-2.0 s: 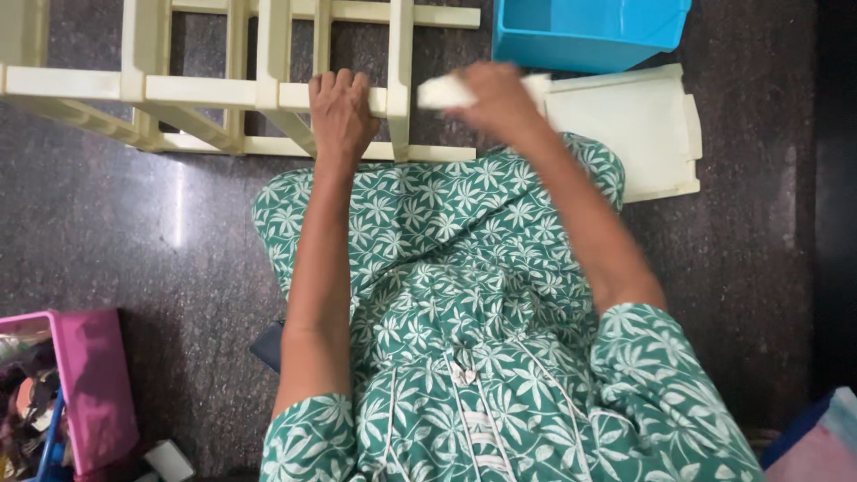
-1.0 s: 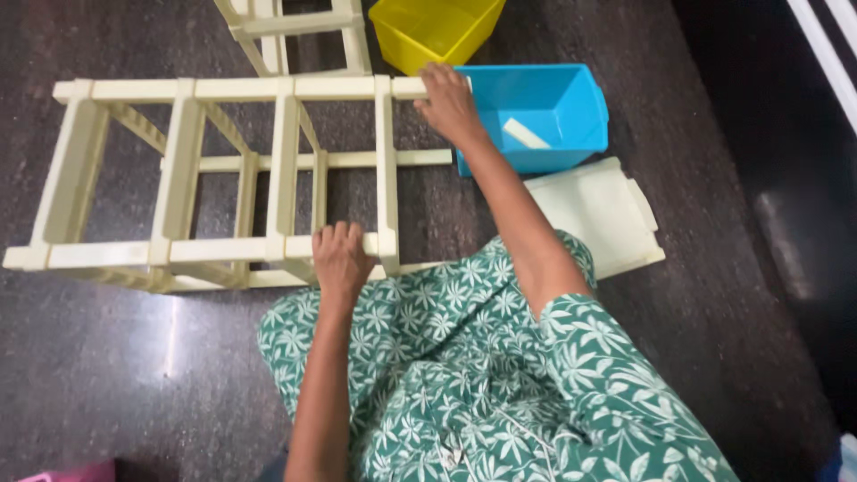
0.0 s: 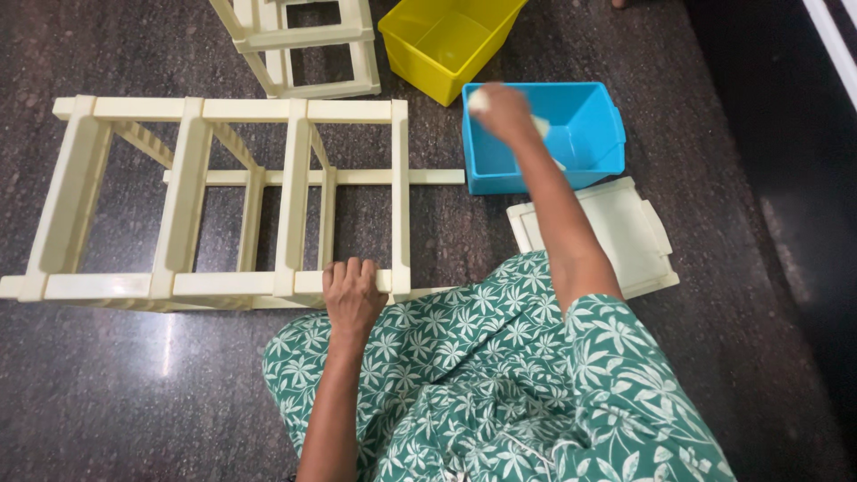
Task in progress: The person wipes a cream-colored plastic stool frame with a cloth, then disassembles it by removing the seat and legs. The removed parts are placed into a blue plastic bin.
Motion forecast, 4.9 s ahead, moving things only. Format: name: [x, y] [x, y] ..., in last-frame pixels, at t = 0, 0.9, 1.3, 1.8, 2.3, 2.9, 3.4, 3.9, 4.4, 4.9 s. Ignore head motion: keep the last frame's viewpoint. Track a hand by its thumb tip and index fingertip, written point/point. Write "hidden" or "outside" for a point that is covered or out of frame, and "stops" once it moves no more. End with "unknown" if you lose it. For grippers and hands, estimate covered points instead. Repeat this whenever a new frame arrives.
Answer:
cream plastic rack frame: [228, 201] [197, 215] [196, 217] [198, 217] [194, 229] [204, 234] [216, 245] [226, 231] [222, 229] [202, 226]
cream rectangular tier frame: [400, 198] [375, 180] [371, 182] [361, 194] [361, 206] [376, 233] [381, 254] [380, 248] [382, 242] [371, 232]
cream rectangular tier frame: [300, 198] [272, 198] [266, 199] [261, 206] [256, 218] [258, 234] [250, 245] [256, 232] [254, 228] [250, 226]
short cream plastic leg: [509, 114] hidden hidden hidden hidden [547, 160] stops
short cream plastic leg: [430, 291] [421, 287] [432, 294] [440, 305] [527, 133] hidden hidden hidden hidden [548, 138]
short cream plastic leg: [437, 177] [437, 177] [437, 177] [437, 177] [437, 177] [415, 169] [413, 164] [433, 156] [449, 145] [484, 100]
short cream plastic leg: [341, 281] [319, 269] [308, 270] [288, 286] [292, 304] [298, 313] [294, 325] [293, 333] [292, 348] [293, 343]
left hand: [375, 280]/[371, 271] [342, 259]/[343, 262] [342, 267]/[337, 262] [328, 279]/[324, 275] [327, 295]/[324, 292] [334, 288]/[325, 301] [326, 297]/[321, 305] [329, 306]/[321, 314] [331, 324]/[320, 334] [327, 314]/[320, 322]
right hand: [472, 111]/[484, 97] [420, 292]/[420, 272] [405, 300]/[411, 284] [405, 316]/[401, 297] [489, 151]/[483, 129] [396, 186]/[393, 164] [388, 178]/[385, 175] [402, 167]/[398, 148] [422, 154]/[417, 130] [465, 109]/[484, 85]

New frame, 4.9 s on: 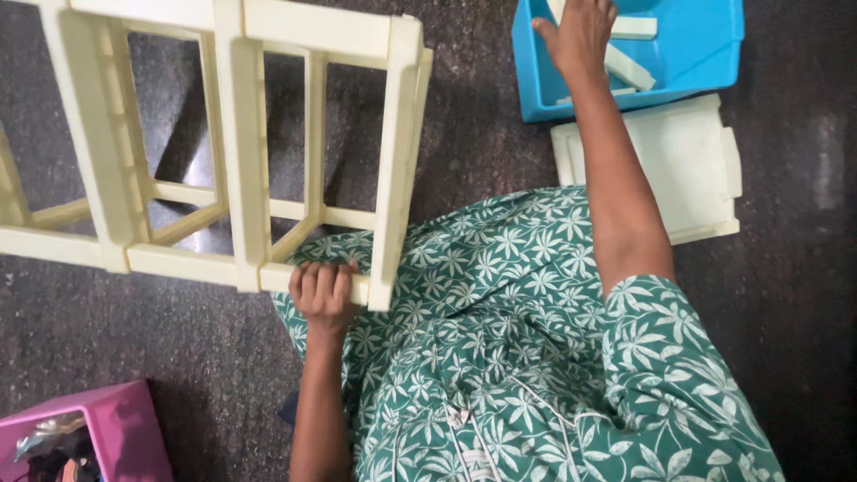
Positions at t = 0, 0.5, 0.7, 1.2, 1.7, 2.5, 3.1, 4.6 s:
cream plastic rack frame: [214, 147] [250, 176] [248, 198] [223, 144] [242, 98] [264, 151] [196, 139] [243, 213]
cream rectangular tier frame: [399, 161] [426, 181] [416, 196] [428, 166] [440, 137] [489, 227] [486, 237] [715, 195]
cream rectangular tier frame: [268, 147] [303, 165] [294, 182] [308, 137] [326, 108] [337, 147] [309, 157] [320, 207]
short cream plastic leg: [558, 9] [604, 121] stops
short cream plastic leg: [315, 284] [342, 218] [339, 212] [347, 217] [349, 184] [367, 268] [332, 279] [345, 317]
short cream plastic leg: hidden hidden hidden [388, 131] [400, 105] [403, 166] [406, 213] hidden
short cream plastic leg: hidden hidden hidden hidden hidden hidden [433, 76] [393, 129]
short cream plastic leg: hidden hidden hidden hidden [392, 1] [369, 67] [339, 92] hidden
left hand: [351, 257]/[344, 265] [382, 211]/[376, 211] [376, 204]/[371, 205] [368, 215]/[367, 206] [319, 207]/[269, 211] [380, 266]/[378, 260] [343, 279]/[343, 273] [352, 295]/[350, 305]
right hand: [530, 19]/outside [404, 248]/[407, 200] [392, 237]/[390, 199] [412, 246]/[421, 194] [406, 225]/[413, 209] [434, 240]/[434, 199] [454, 294]/[457, 278] [650, 246]/[654, 234]

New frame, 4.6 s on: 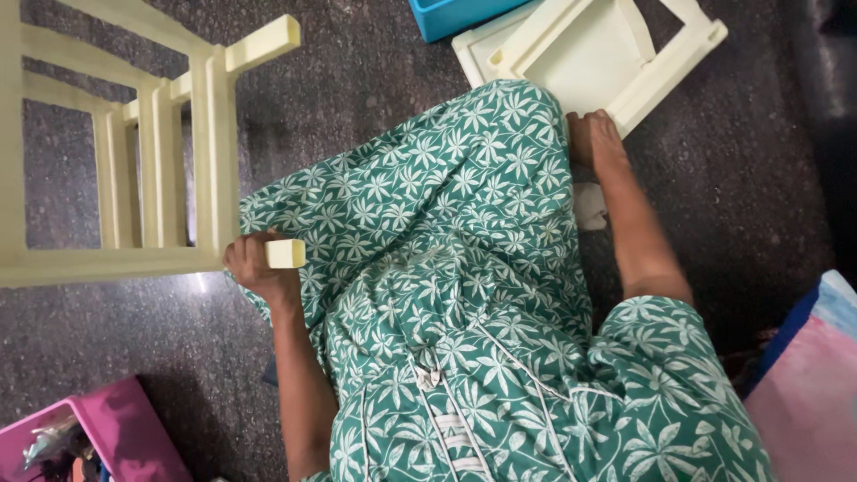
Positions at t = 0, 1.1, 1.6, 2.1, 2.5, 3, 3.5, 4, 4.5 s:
cream plastic rack frame: [120, 154] [139, 166] [130, 151] [67, 137] [68, 164] [71, 184] [150, 200] [177, 183] [171, 187]
cream rectangular tier frame: [609, 60] [605, 63] [568, 50] [553, 36] stops
cream rectangular tier frame: [208, 141] [216, 157] [213, 143] [112, 130] [106, 146] [77, 181] [165, 196] [190, 180] [179, 187]
blue plastic bin: [462, 16] [462, 16] [462, 16] outside outside [348, 19] stops
short cream plastic leg: [268, 253] [276, 256] [276, 245] [288, 243] [284, 243] [282, 200] [266, 243] [270, 232] [387, 16]
short cream plastic leg: hidden hidden hidden [285, 52] [271, 28] [268, 42] [263, 59] [281, 59] [272, 74]
short cream plastic leg: hidden hidden hidden [62, 203] [31, 252] [81, 216] [127, 182] [185, 143] [193, 147]
left hand: [271, 231]/[269, 239] [279, 232]/[274, 239] [282, 226]/[278, 232] [298, 221]/[289, 233] [291, 216]/[283, 223] [283, 176]/[270, 192] [205, 248]/[129, 260] [171, 191]/[155, 196] [153, 193]/[150, 199]
right hand: [571, 135]/[573, 124] [599, 144]/[593, 131] [571, 144]/[570, 141] [431, 15]/outside [429, 41]/[420, 19] [317, 216]/[293, 154] [298, 258]/[274, 223] [299, 249]/[274, 213] [395, 75]/[408, 39]

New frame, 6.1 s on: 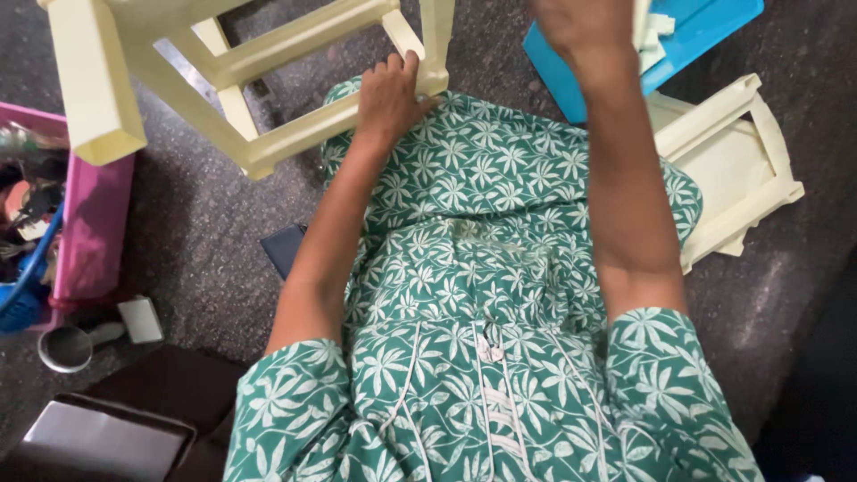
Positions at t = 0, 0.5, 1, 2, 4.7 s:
cream plastic rack frame: [268, 67] [263, 77] [258, 91] [366, 55] [387, 59]
cream rectangular tier frame: [295, 74] [280, 86] [257, 105] [389, 69] [417, 70]
short cream plastic leg: [96, 80] [85, 92] [69, 109] [284, 65] [629, 19]

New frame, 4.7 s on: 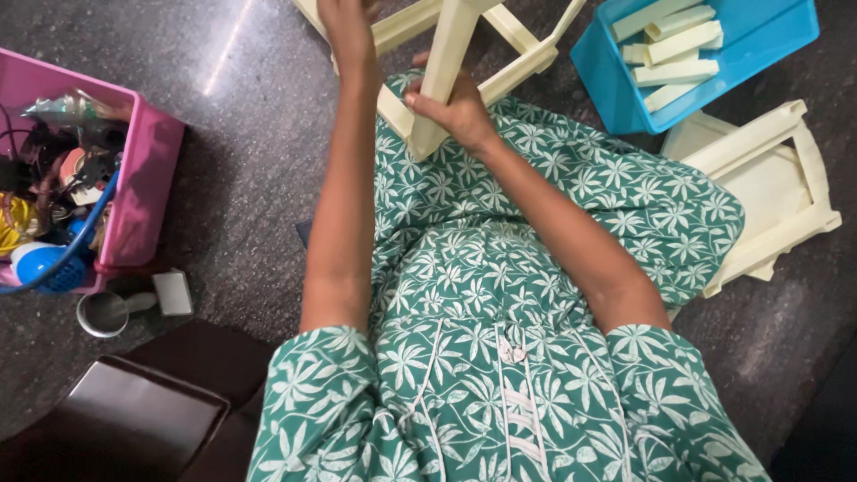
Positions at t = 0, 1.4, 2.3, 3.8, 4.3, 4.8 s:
cream plastic rack frame: [442, 54] outside outside [401, 9] [406, 5] [427, 0]
cream rectangular tier frame: [482, 67] [797, 191] [772, 210] [781, 186] stops
short cream plastic leg: hidden outside hidden outside [600, 81] [588, 148]
short cream plastic leg: hidden [358, 103] [373, 105] [415, 109] [371, 151] [359, 155]
right hand: [408, 101]/[417, 69] [679, 217]/[722, 197] [710, 204]/[708, 206] [420, 136]/[427, 96] [530, 152]/[528, 130] [623, 138]/[616, 123]

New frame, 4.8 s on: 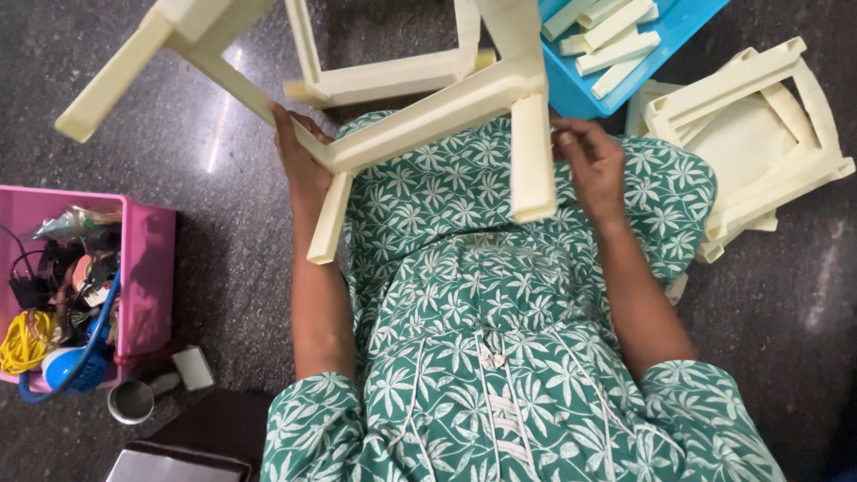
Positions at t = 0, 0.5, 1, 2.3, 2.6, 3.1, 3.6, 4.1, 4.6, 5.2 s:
cream plastic rack frame: [355, 67] [386, 76] [425, 79] [432, 37] [491, 42] [443, 39] [451, 33] [463, 106] [451, 107] [438, 98]
short cream plastic leg: [532, 157] [542, 136] [526, 125] [618, 17] [618, 17] [618, 17] hidden hidden hidden hidden
short cream plastic leg: [331, 217] [368, 224] hidden [448, 211] [455, 220] [494, 187] [597, 50] hidden hidden hidden
short cream plastic leg: hidden hidden [681, 62] hidden outside outside outside [611, 93] [603, 94] [615, 37]
left hand: [273, 108]/[301, 133] [321, 115]/[320, 117] [350, 143]/[345, 138] [404, 121]/[392, 121] [441, 145]/[424, 152] [407, 136]/[396, 139] [405, 144]/[390, 148] [388, 171]/[371, 167] [382, 168]/[368, 173] [377, 169]/[366, 173]
right hand: [563, 138]/[554, 125] [532, 159]/[550, 130] [506, 129]/[527, 123] [420, 210]/[424, 191] [415, 208]/[424, 200] [468, 163]/[475, 144] outside [575, 58]/[595, 50] [572, 57]/[587, 56] outside

